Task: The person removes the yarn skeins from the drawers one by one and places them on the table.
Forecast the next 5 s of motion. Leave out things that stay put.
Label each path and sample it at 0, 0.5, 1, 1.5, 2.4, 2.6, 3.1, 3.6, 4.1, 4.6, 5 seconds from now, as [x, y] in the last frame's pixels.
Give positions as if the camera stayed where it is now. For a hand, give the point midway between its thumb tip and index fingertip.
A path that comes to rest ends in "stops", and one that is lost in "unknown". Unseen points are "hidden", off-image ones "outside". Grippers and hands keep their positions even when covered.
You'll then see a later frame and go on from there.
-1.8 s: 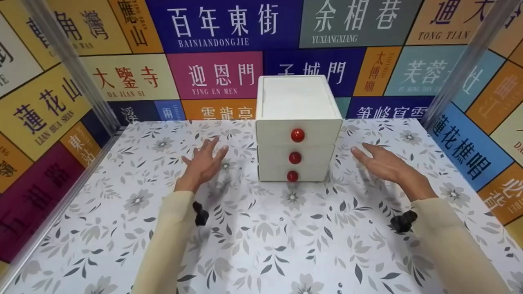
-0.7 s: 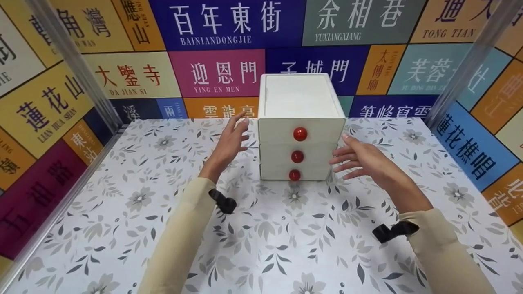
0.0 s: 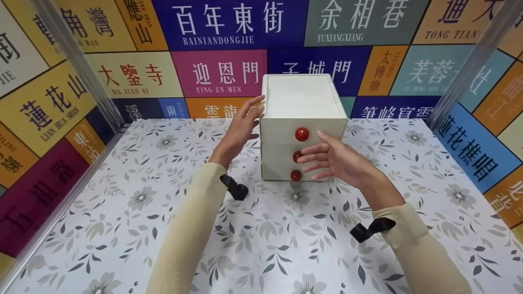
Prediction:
white top drawer with red knob: [302, 131] [302, 131] [303, 130] [303, 131] [305, 140] [305, 143] [306, 148] [308, 153] [308, 158] stops
right hand: [314, 139] [304, 135] [301, 131] [302, 135] [303, 151] [303, 156] [304, 166] [305, 178] [307, 192] [308, 201] [308, 203]

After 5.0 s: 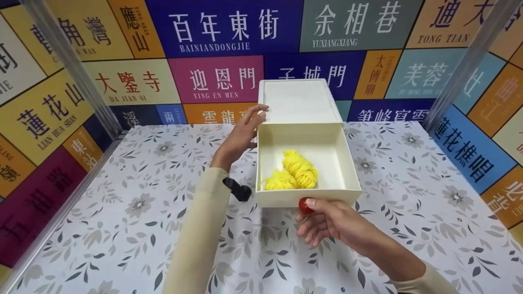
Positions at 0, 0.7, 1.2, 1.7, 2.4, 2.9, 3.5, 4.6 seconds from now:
long yellow yarn skein: [301, 168] [301, 168] [301, 168] [301, 168] [301, 168] [300, 171] [301, 166] [346, 110]
right hand: [306, 207] [309, 217] [317, 190] [308, 157] [297, 147] [297, 159] [300, 155] [345, 95]

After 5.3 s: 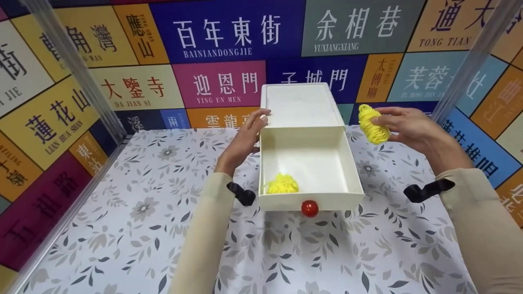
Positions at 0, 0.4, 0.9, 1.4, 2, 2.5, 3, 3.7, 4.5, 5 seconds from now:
long yellow yarn skein: [373, 124] [372, 137] [374, 160] [371, 169] stops
right hand: [375, 111] [377, 125] [381, 148] [378, 157] [383, 147] [384, 130] [373, 111] [347, 96] [305, 130] [291, 156]

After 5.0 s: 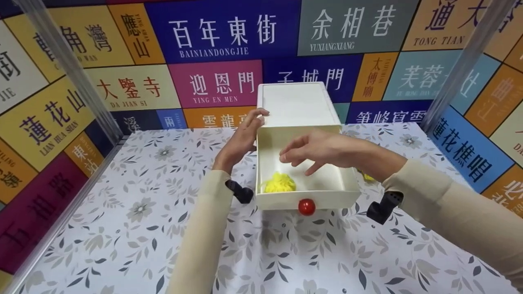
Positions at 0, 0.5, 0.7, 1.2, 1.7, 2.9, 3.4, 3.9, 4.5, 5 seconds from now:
round yellow yarn skein: [279, 184] [279, 184] [279, 183] [278, 181] [283, 176] [313, 146] [334, 133] [360, 127] [383, 131] [393, 145]
right hand: [288, 155] [281, 173] [279, 177] [281, 180] [287, 171] [318, 140] [339, 125] [365, 119] [394, 122] [403, 136]

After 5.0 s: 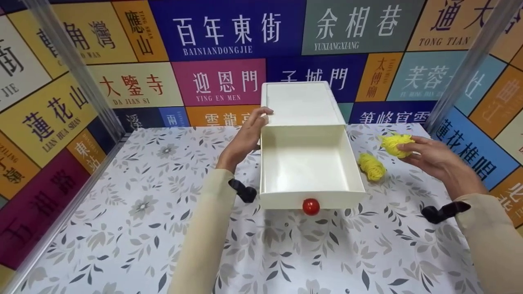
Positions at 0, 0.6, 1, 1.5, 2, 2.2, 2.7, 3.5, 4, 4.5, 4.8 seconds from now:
round yellow yarn skein: [398, 145] [403, 159] [405, 168] stops
right hand: [408, 137] [414, 154] [417, 163] [416, 158] [405, 142] [397, 135] [379, 137] [345, 174] [322, 210] [309, 217] [307, 210]

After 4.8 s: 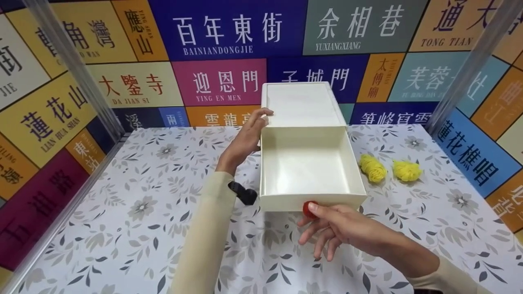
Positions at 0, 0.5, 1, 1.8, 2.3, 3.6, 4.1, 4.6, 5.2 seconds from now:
white top drawer with red knob: [311, 170] [311, 169] [310, 166] [309, 159] [308, 155] [303, 143] [304, 141] stops
right hand: [308, 213] [307, 209] [308, 202] [308, 185] [306, 177] [301, 150] [301, 145] [301, 142] [301, 141]

